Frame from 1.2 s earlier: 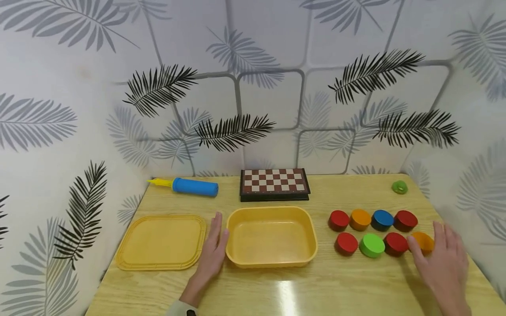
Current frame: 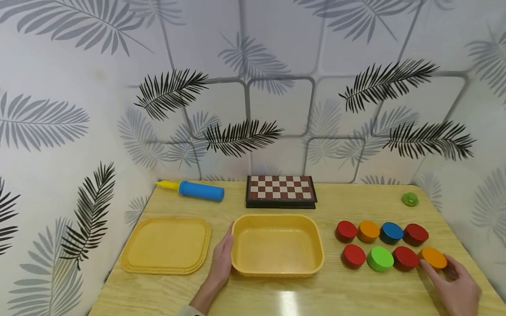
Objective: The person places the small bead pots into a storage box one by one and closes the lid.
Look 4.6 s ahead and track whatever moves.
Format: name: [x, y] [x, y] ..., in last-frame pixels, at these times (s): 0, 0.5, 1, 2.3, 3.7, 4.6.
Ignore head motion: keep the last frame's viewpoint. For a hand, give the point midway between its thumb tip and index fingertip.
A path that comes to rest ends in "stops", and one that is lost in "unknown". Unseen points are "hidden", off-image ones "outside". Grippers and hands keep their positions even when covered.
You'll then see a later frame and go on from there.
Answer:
orange bead pot: [432, 258] [433, 259] [437, 260] [358, 227] [260, 232] [250, 232]
right hand: [424, 249] [424, 251] [427, 251] [350, 222] [259, 230] [250, 229]

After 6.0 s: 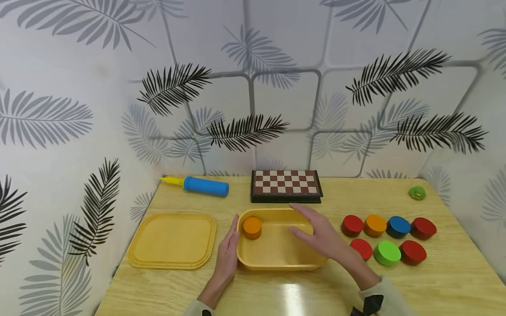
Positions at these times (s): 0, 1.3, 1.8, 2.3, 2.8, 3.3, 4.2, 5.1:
red bead pot: [423, 228] [423, 228] [422, 228] [422, 228] [424, 231] [428, 229] [411, 219] [334, 214]
right hand: [288, 212] [419, 221] [413, 222] [412, 223] [413, 223] [416, 222] [401, 213] [330, 209]

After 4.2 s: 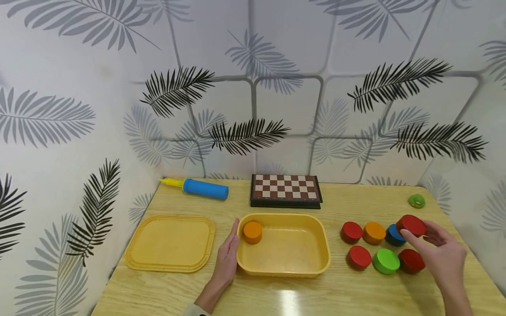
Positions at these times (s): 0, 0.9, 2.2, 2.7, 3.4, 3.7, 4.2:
red bead pot: [411, 226] [335, 220] [276, 229] [272, 231] stops
right hand: [400, 220] [330, 214] [275, 227] [272, 228] [276, 221] [294, 217] [347, 219]

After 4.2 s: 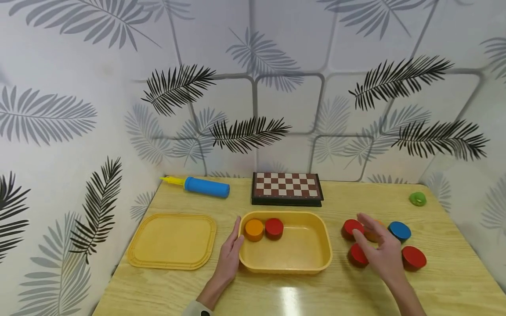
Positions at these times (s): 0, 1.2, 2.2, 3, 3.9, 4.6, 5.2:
red bead pot: [414, 258] [414, 258] [413, 257] [422, 249] [356, 226] [312, 226] [294, 231]
right hand: [348, 217] [404, 241] [402, 248] [409, 240] [348, 221] [306, 220] [291, 227]

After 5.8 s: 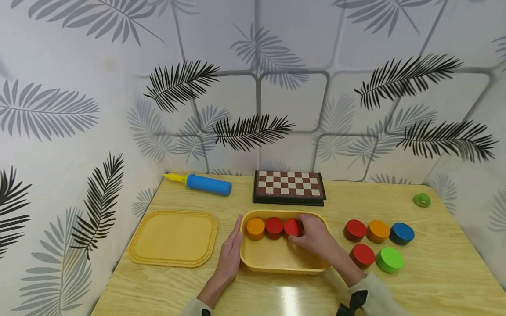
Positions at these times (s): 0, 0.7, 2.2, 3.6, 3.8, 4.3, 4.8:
blue bead pot: [402, 233] [402, 233] [401, 233] [409, 233] [411, 229] [385, 225] [348, 224]
right hand: [290, 224] [333, 208] [392, 226] [397, 225] [400, 222] [375, 218] [341, 217]

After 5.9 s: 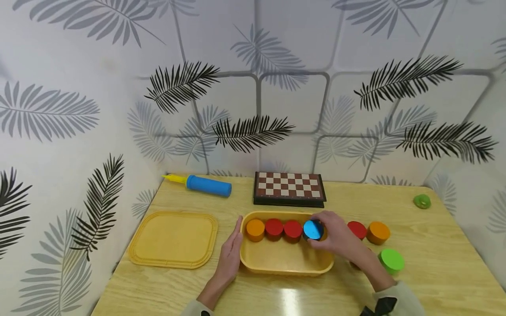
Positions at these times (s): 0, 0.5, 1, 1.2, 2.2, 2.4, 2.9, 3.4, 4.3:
green bead pot: [391, 261] [391, 261] [391, 261] [391, 261] [391, 261] [391, 261] [391, 261] [394, 261] [379, 241]
right hand: [306, 225] [305, 229] [306, 226] [311, 223] [378, 236] [379, 243] [379, 250] [382, 250] [369, 233]

